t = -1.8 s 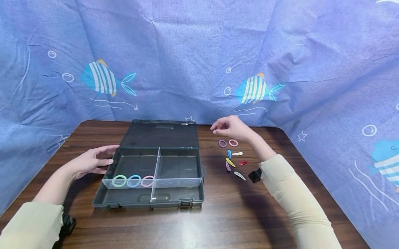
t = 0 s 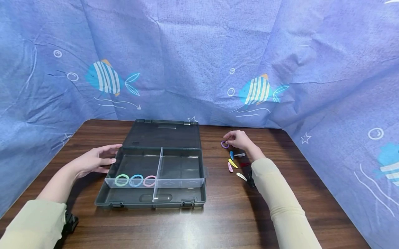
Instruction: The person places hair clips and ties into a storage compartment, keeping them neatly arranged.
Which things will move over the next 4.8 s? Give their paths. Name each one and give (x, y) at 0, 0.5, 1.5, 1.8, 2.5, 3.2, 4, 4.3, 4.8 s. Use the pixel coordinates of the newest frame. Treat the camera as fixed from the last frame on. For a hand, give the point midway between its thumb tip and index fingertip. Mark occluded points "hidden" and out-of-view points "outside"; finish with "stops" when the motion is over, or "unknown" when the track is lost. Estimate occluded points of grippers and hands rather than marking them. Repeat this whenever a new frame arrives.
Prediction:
purple hair tie: (225, 145) (225, 145) (225, 148) (224, 147) (217, 143) (205, 137) (178, 132) (165, 134) (152, 139)
right hand: (225, 141) (225, 143) (224, 146) (223, 145) (216, 141) (204, 134) (176, 127) (163, 129) (148, 134)

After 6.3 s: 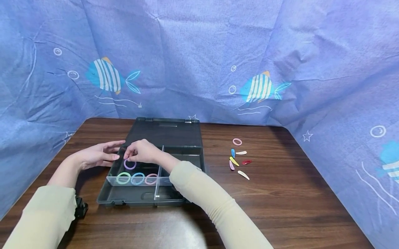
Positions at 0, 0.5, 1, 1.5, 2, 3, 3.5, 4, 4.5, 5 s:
right hand: (124, 159) (123, 163) (123, 163) (131, 160) (139, 156) (158, 146) (186, 141) (214, 138) (229, 137) (237, 135)

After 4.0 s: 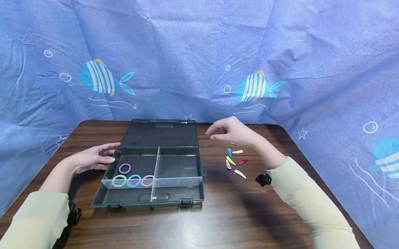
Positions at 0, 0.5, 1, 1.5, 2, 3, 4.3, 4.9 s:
pink hair tie: (233, 142) (233, 142) (233, 142) (233, 141) (233, 141) (233, 142) (226, 140) (219, 133)
right hand: (209, 138) (225, 136) (232, 134) (236, 136) (234, 138) (234, 140) (226, 137) (220, 130)

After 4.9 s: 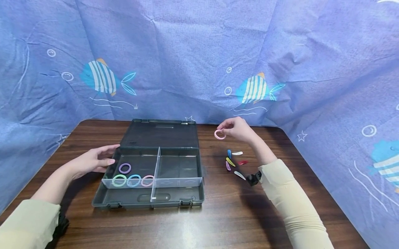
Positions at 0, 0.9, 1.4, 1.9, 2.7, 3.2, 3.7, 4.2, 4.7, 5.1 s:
pink hair tie: (220, 134) (196, 126) (176, 128) (155, 136) (136, 153) (138, 167) stops
right hand: (220, 131) (195, 121) (174, 123) (153, 131) (132, 149) (131, 164) (132, 167) (130, 166) (134, 163) (142, 158)

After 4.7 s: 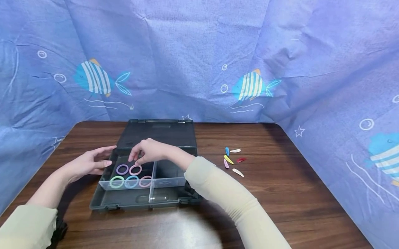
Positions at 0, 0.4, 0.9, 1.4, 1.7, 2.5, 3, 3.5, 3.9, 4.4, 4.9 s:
right hand: (131, 164) (138, 159) (159, 152) (183, 147) (197, 147) (222, 149) (226, 155) (226, 160) stops

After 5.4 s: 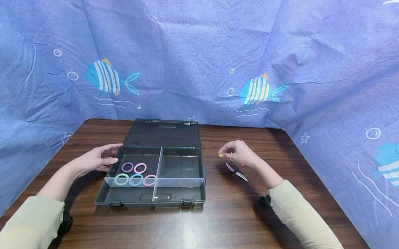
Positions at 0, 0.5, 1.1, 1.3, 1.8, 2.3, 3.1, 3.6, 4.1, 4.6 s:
yellow hair clip: (223, 156) (210, 152) (192, 153) (186, 155) (174, 164) (171, 175) stops
right hand: (221, 156) (207, 151) (188, 152) (181, 154) (169, 164) (165, 176) (165, 177) (173, 171) (185, 163) (202, 158)

